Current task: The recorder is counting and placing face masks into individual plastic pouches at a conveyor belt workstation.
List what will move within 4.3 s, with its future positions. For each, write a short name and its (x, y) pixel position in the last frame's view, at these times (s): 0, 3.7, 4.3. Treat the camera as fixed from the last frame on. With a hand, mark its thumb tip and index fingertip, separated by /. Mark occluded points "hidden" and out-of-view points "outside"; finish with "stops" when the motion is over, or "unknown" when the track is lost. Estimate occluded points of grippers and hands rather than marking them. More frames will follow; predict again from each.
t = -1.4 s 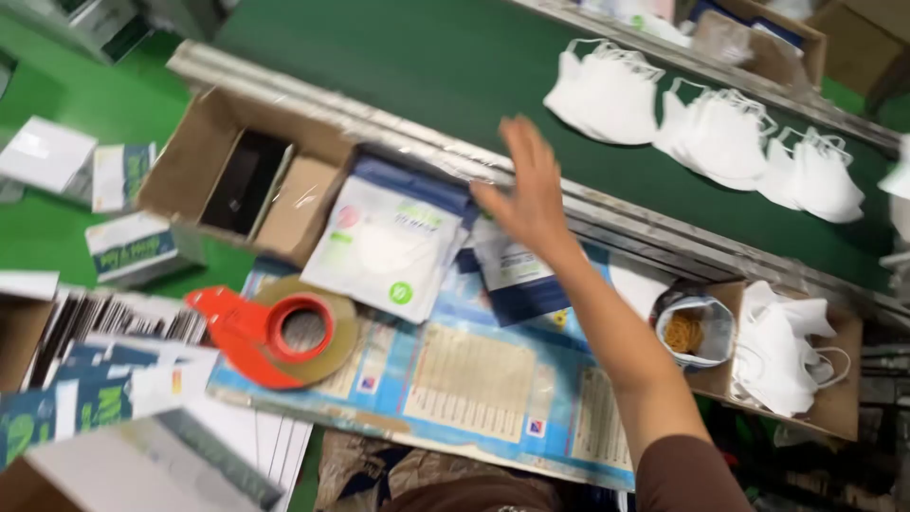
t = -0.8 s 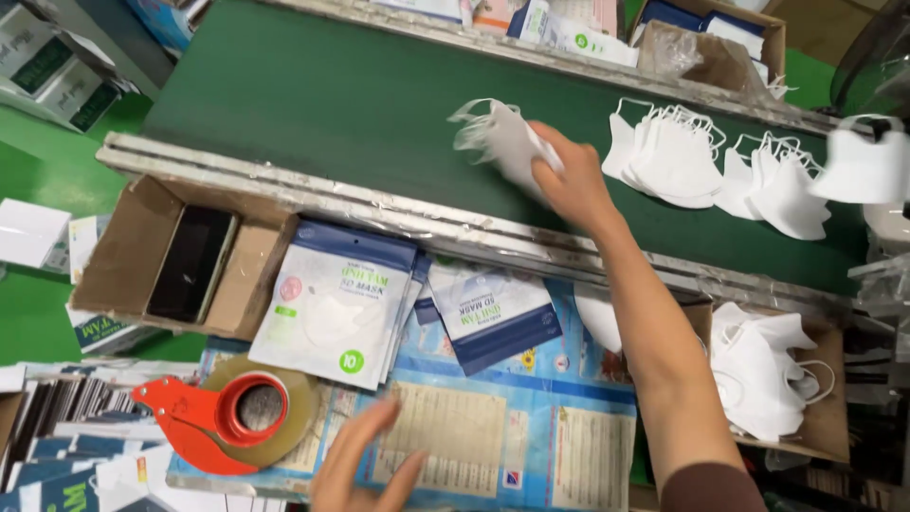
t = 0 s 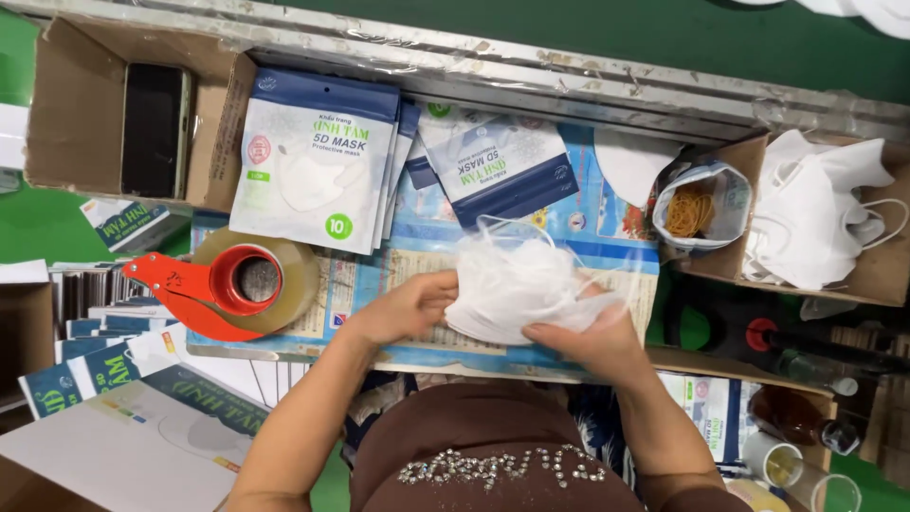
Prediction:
white and blue mask pouch: (498, 168) (500, 370) (323, 136)
left hand: (458, 317)/(485, 284) (521, 327)/(516, 295) (312, 128)/(221, 49)

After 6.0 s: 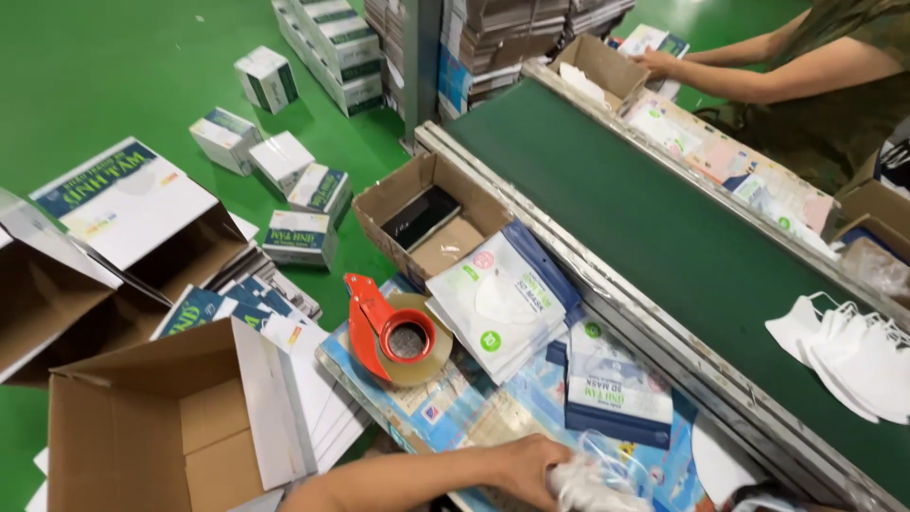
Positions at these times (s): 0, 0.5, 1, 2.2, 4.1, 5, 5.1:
stack of white face masks: (597, 486) (584, 503) outside outside hidden hidden hidden
white and blue mask pouch: (619, 387) (619, 387) (619, 387) (605, 408) hidden (620, 490) (590, 466)
left hand: (558, 506)/(580, 473) outside/(572, 506) outside (602, 453)/(600, 445) outside (626, 483)/(629, 423) (604, 452)/(603, 423)

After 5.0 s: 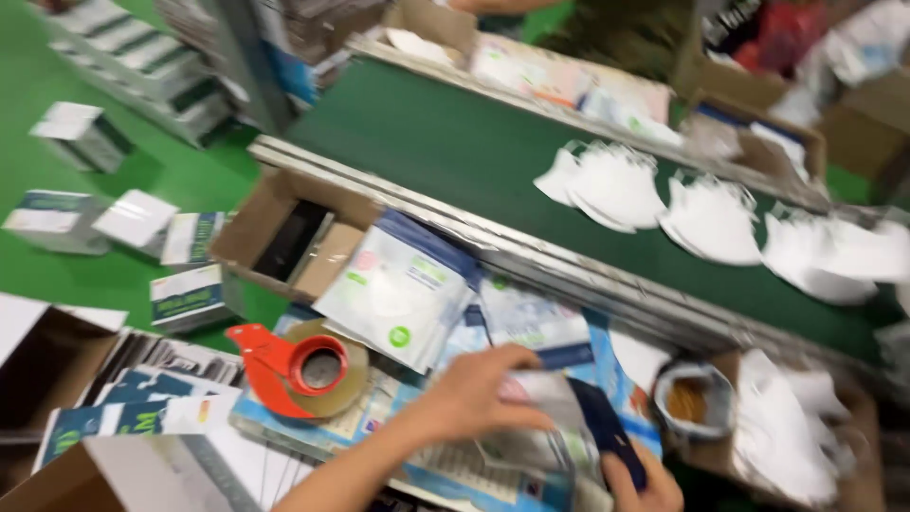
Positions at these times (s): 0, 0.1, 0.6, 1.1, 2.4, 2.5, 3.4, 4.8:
stack of white face masks: (604, 185) (604, 185) (604, 185) (553, 174) (523, 430) (533, 429) (542, 506) (609, 450)
white and blue mask pouch: (557, 424) (525, 415) (410, 279) (420, 287) (396, 287) stops
white and blue mask pouch: (535, 321) (535, 321) (535, 321) (535, 321) (535, 321) (535, 321) (535, 321) (559, 357)
left hand: (545, 423)/(534, 367) (520, 403)/(514, 376) (410, 261)/(379, 221) (421, 268)/(407, 229) (513, 458)/(515, 438) (511, 462)/(516, 447) (533, 479)/(558, 461) (547, 381)/(548, 373)
right hand: (583, 498)/(587, 486) (572, 448)/(576, 436) (500, 244)/(541, 189) (523, 192)/(525, 172) (525, 479)/(535, 438) (525, 501)/(527, 470) outside/(547, 459) (563, 449)/(563, 438)

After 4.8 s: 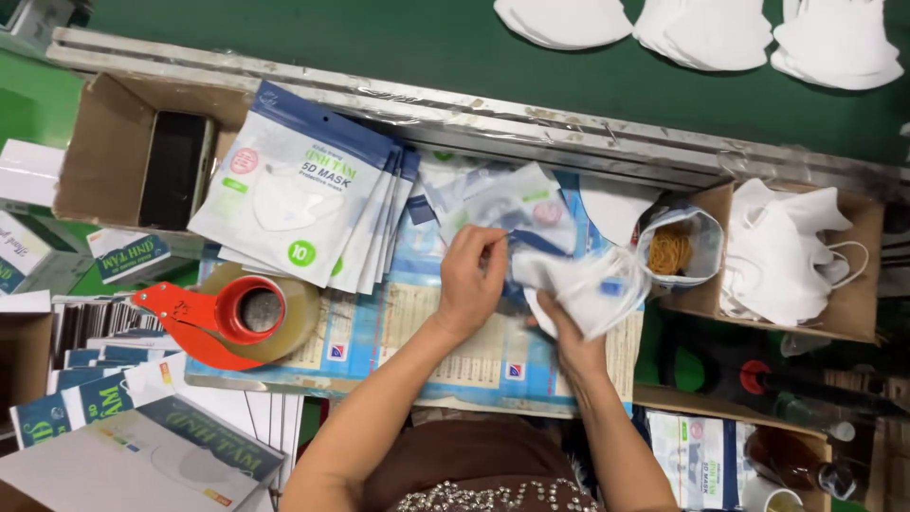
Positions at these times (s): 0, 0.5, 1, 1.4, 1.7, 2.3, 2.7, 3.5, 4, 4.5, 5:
stack of white face masks: (586, 289) (569, 328) hidden hidden hidden hidden hidden hidden hidden hidden hidden
stack of white face masks: (564, 20) (564, 20) (564, 20) (564, 20) (564, 20) (564, 20) (564, 20) (468, 282) (474, 305) (522, 390) (590, 277)
white and blue mask pouch: (509, 216) (498, 283) (536, 360) (535, 354) (534, 359) (395, 213) (306, 172) (285, 176) stops
left hand: (503, 246)/(503, 236) (551, 335)/(552, 323) (559, 351)/(564, 321) (549, 340)/(546, 328) (544, 334)/(537, 329) (369, 193)/(331, 159) (286, 161)/(226, 109) (454, 292)/(456, 251) (479, 349)/(475, 312) (492, 367)/(519, 346) (497, 246)/(499, 239)
right hand: (541, 296)/(541, 284) (535, 349)/(533, 330) (550, 365)/(545, 337) (559, 348)/(554, 325) (548, 368)/(545, 344) (511, 242)/(510, 218) (332, 26)/outside (480, 314)/(491, 241) (494, 338)/(503, 288) (510, 361)/(514, 307) (549, 284)/(548, 264)

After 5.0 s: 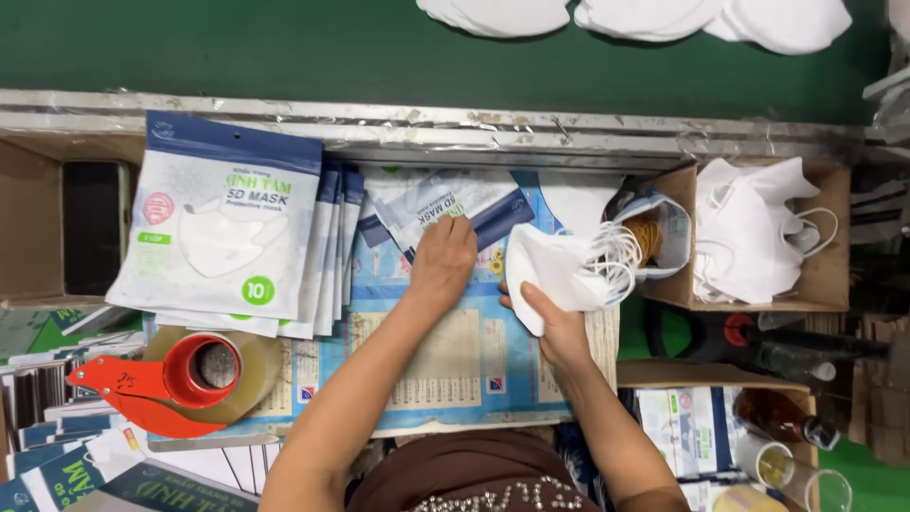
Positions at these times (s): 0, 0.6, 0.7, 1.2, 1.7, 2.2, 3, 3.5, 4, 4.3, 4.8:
stack of white face masks: (566, 270) (540, 252) (527, 281) (544, 344) hidden hidden hidden hidden hidden hidden hidden
white and blue mask pouch: (458, 213) (460, 226) (461, 234) (473, 306) (504, 397) (483, 422) (462, 438) (464, 399) (201, 232) (173, 234) outside
stack of filled mask pouches: hidden hidden hidden hidden hidden hidden hidden hidden (246, 230) (230, 224) (465, 375)
left hand: (466, 249)/(466, 242) (482, 261)/(474, 258) (455, 247)/(449, 244) (525, 354)/(523, 331) (529, 385)/(524, 308) (522, 392)/(522, 372) (534, 398)/(537, 381) (478, 347)/(471, 316) (193, 214)/(110, 186) (189, 219)/(149, 202) (380, 452)/(284, 320)
right hand: (524, 285)/(522, 261) (505, 272)/(501, 256) (515, 295)/(505, 271) (509, 361)/(505, 348) (565, 388)/(531, 371) (532, 377)/(520, 367) (536, 387)/(535, 380) (564, 382)/(562, 377) (352, 255)/(345, 233) (261, 231)/(259, 221) (453, 392)/(438, 316)

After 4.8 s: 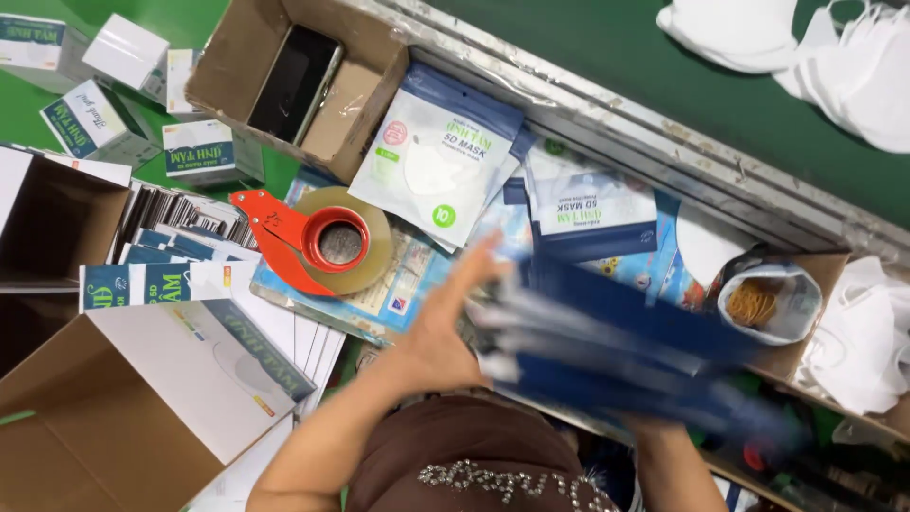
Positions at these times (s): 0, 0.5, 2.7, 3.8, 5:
stack of white face masks: (728, 31) (728, 31) outside (581, 354) (681, 323)
white and blue mask pouch: (611, 377) (502, 320) hidden hidden hidden
stack of filled mask pouches: (619, 348) (521, 314) hidden hidden hidden
left hand: (522, 378)/(490, 230) (490, 328)/(490, 288) unknown
right hand: (571, 365)/(580, 293) (625, 391)/(580, 338) (742, 30)/outside (580, 383)/(597, 342) (644, 317)/(644, 296)

